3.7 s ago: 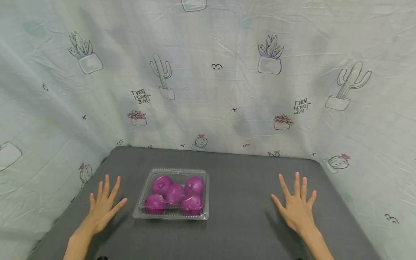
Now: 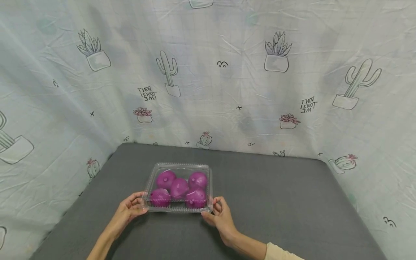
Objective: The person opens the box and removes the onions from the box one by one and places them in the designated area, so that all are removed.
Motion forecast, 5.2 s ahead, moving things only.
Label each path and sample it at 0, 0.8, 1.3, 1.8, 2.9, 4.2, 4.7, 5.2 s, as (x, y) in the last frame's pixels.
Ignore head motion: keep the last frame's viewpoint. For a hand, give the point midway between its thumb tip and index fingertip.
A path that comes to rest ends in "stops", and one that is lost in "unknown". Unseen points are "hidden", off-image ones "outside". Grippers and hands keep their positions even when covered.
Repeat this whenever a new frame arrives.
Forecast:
right hand: (205, 211) (204, 204) (204, 202) stops

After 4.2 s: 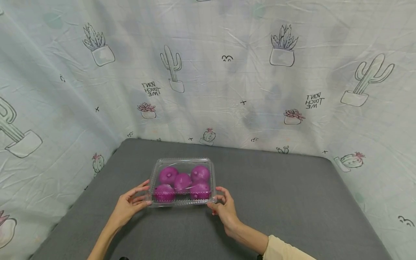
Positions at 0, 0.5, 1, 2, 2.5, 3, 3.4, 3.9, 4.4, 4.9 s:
left hand: (146, 197) (146, 198) (146, 198) (145, 198) (146, 198) (145, 195) (147, 201) (147, 202) (143, 204) (143, 205)
right hand: (210, 197) (209, 195) (209, 196) (210, 200) (210, 190) (209, 171) (209, 152) (209, 135) (208, 123) (204, 142)

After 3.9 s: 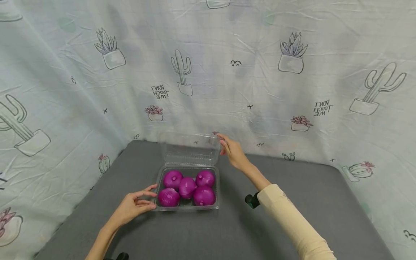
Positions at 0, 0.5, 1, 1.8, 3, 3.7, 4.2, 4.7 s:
clear plastic clamshell box: (187, 189) (185, 191) (185, 193) (178, 196) (170, 196) stops
left hand: (152, 204) (149, 205) (148, 207) (140, 206) (131, 206) stops
right hand: (216, 138) (215, 127) (211, 145) (205, 154) (209, 152) (202, 197) (193, 191) (187, 187)

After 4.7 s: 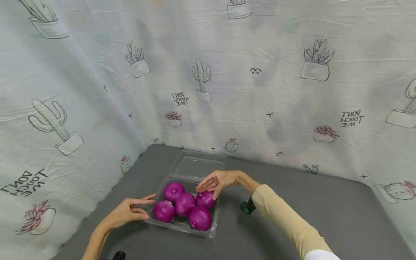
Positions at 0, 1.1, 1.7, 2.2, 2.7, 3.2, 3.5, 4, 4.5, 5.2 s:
purple onion: (205, 199) (204, 198) (202, 198) (204, 195) (211, 191) (233, 189) (243, 190) (260, 207) (263, 231) (266, 222)
right hand: (202, 195) (200, 202) (200, 204) (201, 199) (201, 191) (216, 193) (225, 192) (235, 210) (236, 237) (246, 228)

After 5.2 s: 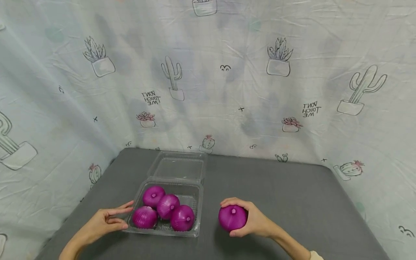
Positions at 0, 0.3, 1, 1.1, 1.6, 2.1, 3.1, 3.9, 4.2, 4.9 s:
purple onion: (233, 218) (232, 213) (229, 196) (229, 192) (227, 184) (225, 183) (222, 169) stops
right hand: (224, 222) (224, 218) (221, 198) (221, 195) (220, 186) (216, 186) (215, 171) stops

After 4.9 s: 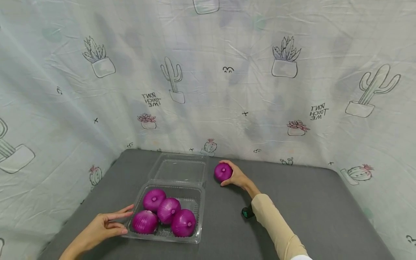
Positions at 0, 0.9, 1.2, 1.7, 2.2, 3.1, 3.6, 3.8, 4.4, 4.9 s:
right hand: (218, 175) (218, 174) (219, 174) (220, 174) (224, 172) (216, 178) (192, 202) (183, 208) (175, 215) (183, 214)

